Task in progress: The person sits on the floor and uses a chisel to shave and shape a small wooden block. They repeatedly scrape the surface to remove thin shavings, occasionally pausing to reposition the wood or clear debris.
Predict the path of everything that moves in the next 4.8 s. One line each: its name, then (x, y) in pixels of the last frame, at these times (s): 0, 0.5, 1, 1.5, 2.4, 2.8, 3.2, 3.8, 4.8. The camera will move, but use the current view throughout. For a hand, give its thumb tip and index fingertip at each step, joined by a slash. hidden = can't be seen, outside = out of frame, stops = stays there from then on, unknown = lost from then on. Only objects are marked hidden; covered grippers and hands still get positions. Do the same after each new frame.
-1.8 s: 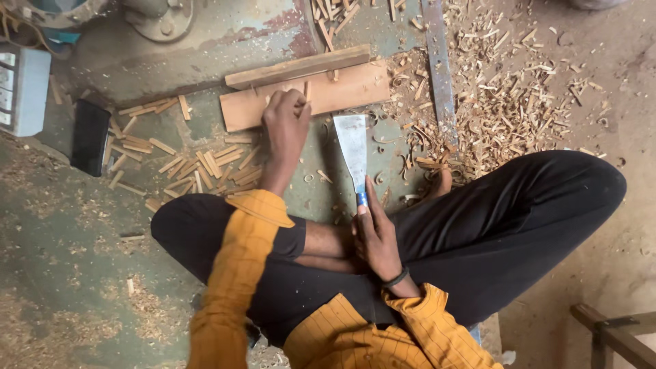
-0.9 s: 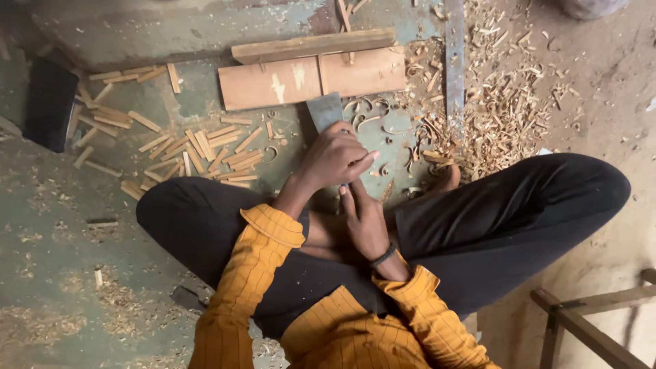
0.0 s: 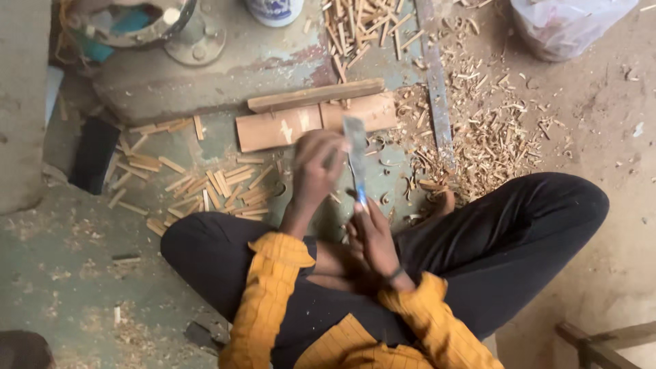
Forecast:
wide-blade chisel with blue collar: (357, 164) (374, 173) (341, 163) (334, 165) (333, 153) (330, 131) (341, 166) (342, 130) (408, 153)
small thin wooden stick: (320, 111) (320, 111) (325, 114) (325, 114) (325, 114) (325, 114) (325, 114) (325, 114) (325, 38)
left hand: (340, 144)/(341, 138) (319, 120)/(316, 117) (375, 188)/(362, 191) (379, 195)/(356, 205) (374, 180)/(355, 191) (378, 159)/(362, 161) (388, 199)/(361, 206) (381, 157)/(369, 160) (328, 39)/(319, 30)
right hand: (360, 211)/(352, 198) (375, 220)/(369, 206) (352, 224)/(355, 201) (348, 228)/(349, 218) (344, 214)/(345, 204) (346, 180)/(341, 180) (352, 224)/(349, 218) (354, 198)/(355, 180) (405, 203)/(406, 177)

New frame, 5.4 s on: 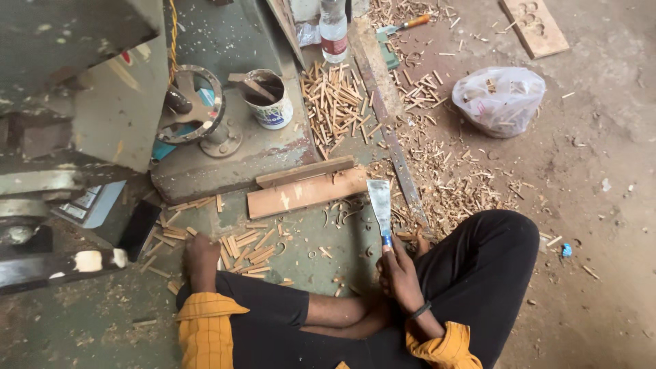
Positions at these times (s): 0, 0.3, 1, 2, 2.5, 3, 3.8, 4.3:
wide-blade chisel with blue collar: (382, 213) (387, 212) (388, 212) (382, 215) (379, 217) (327, 222) (320, 204) (338, 217)
left hand: (216, 240)/(206, 237) (208, 238)/(211, 236) (211, 246)/(195, 245) (309, 194)/(304, 200) (311, 187)/(310, 190) (367, 236)/(352, 252) (356, 221)/(339, 232) (374, 246)/(352, 256)
right hand: (386, 250)/(386, 233) (391, 248)/(391, 231) (390, 250)/(391, 231) (387, 251)/(387, 233) (386, 254)/(387, 234) (348, 268)/(347, 260) (333, 251)/(334, 247) (346, 270)/(340, 265)

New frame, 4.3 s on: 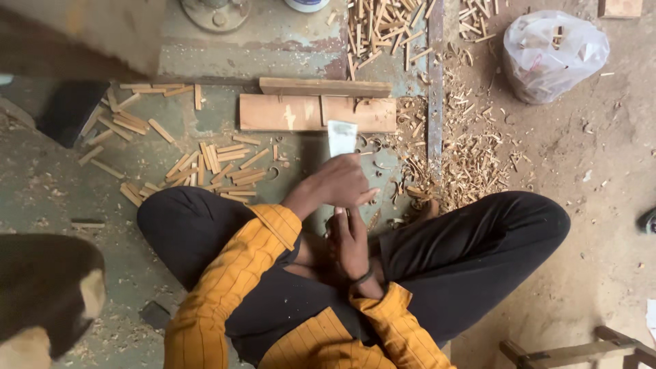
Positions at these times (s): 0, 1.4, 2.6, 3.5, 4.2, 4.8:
wide-blade chisel with blue collar: (342, 150) (332, 151) (356, 196) (342, 182) (329, 159) (370, 161)
left hand: (375, 192)/(346, 195) (371, 186)/(348, 194) (371, 153)/(368, 159) (346, 149)/(345, 145) (361, 195)/(341, 204) (376, 181)/(372, 185)
right hand: (339, 211)/(332, 203) (337, 206)/(335, 202) (357, 231)/(362, 204) (346, 223)/(355, 198) (334, 215)/(335, 217) (373, 228)/(357, 245)

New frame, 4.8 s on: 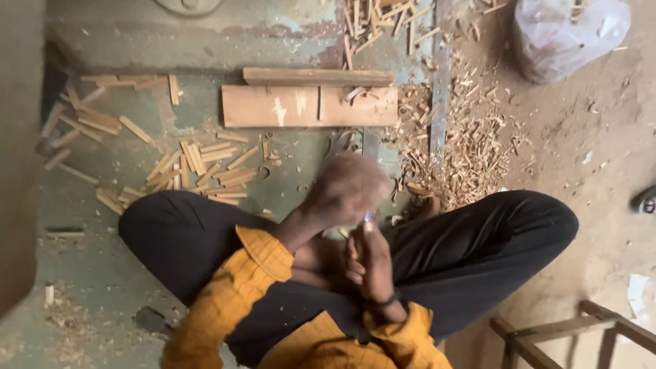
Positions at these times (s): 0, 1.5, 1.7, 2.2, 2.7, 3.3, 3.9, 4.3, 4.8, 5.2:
wide-blade chisel with blue collar: (370, 154) (398, 158) (398, 155) (407, 155) (415, 154) (421, 159) (357, 164) (324, 146) stops
small thin wooden stick: hidden hidden hidden (180, 116) (346, 93) (368, 113) (325, 98) stops
left hand: (377, 182)/(373, 185) (179, 114)/(168, 103) (157, 124)/(127, 104) (181, 121)/(175, 109) (345, 102)/(344, 98) (348, 117)/(345, 111) (346, 136)/(345, 130) (369, 188)/(335, 194) (368, 193)/(340, 198) (367, 194)/(337, 199)
right hand: (373, 225)/(356, 243) (391, 206)/(378, 189) (389, 201)/(375, 191) (398, 199)/(385, 186) (403, 203)/(391, 186) (409, 203)/(398, 184) (357, 212)/(368, 179) (331, 208)/(328, 207) (332, 214)/(325, 215) (332, 215)/(326, 220)

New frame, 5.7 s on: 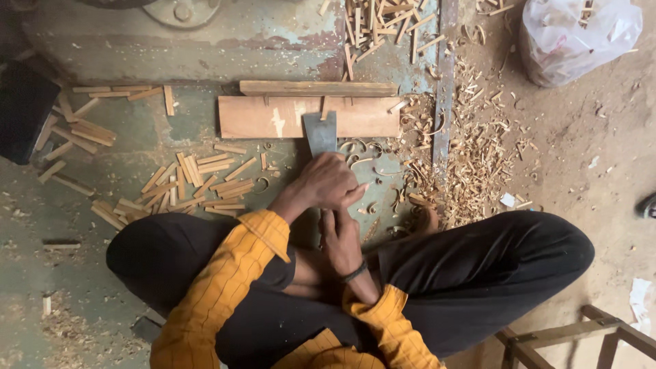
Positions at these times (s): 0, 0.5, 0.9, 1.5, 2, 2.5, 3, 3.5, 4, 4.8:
wide-blade chisel with blue collar: (323, 145) (332, 135) (360, 187) (357, 182) (328, 162) (323, 158) (319, 127) (336, 170) (328, 158) (324, 125)
left hand: (363, 189)/(336, 195) (368, 186)/(348, 186) (358, 170)/(364, 167) (315, 110)/(310, 109) (371, 205)/(348, 210) (365, 200)/(342, 211) (358, 169)/(339, 175) (374, 217)/(351, 222) (369, 207)/(344, 211) (365, 163)/(343, 173)
right hand: (326, 211)/(325, 210) (332, 200)/(326, 202) (358, 238)/(365, 209) (354, 229)/(367, 197) (339, 223)/(335, 216) (335, 219)/(333, 217) (331, 193)/(328, 189) (345, 230)/(335, 237) (337, 221)/(330, 227) (336, 189)/(329, 187)

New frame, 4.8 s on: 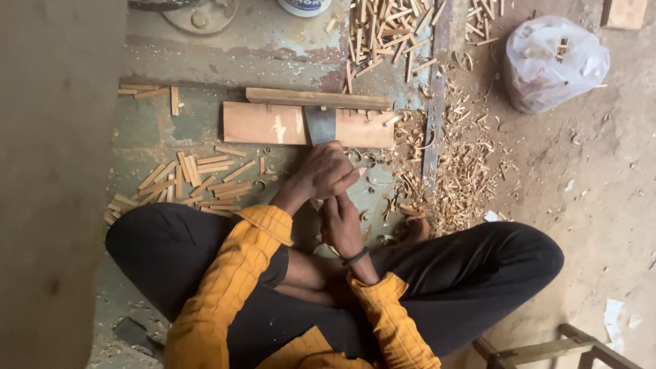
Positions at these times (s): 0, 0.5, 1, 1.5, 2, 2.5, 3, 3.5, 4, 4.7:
wide-blade chisel with blue collar: (322, 135) (331, 165) (324, 133) (375, 187) (372, 179) (357, 187) (315, 160) (315, 139) (331, 166) (328, 166)
small thin wooden stick: (323, 110) (323, 110) (323, 110) (323, 110) (304, 103) (314, 120) stops
left hand: (359, 173)/(337, 182) (368, 209)/(341, 212) (360, 171)/(336, 180) (312, 124)/(312, 116) (314, 102)/(307, 93) (333, 128)/(327, 119) (358, 201)/(329, 208) (359, 180)/(327, 190) (372, 210)/(341, 214) (370, 210)/(338, 217)
right hand: (330, 197)/(323, 195) (334, 221)/(325, 230) (328, 193)/(321, 192) (372, 235)/(361, 231) (370, 218)/(358, 230) (347, 240)/(353, 214) (327, 225)/(321, 214) (325, 205)/(320, 199) (338, 232)/(331, 228) (335, 230)/(327, 232)

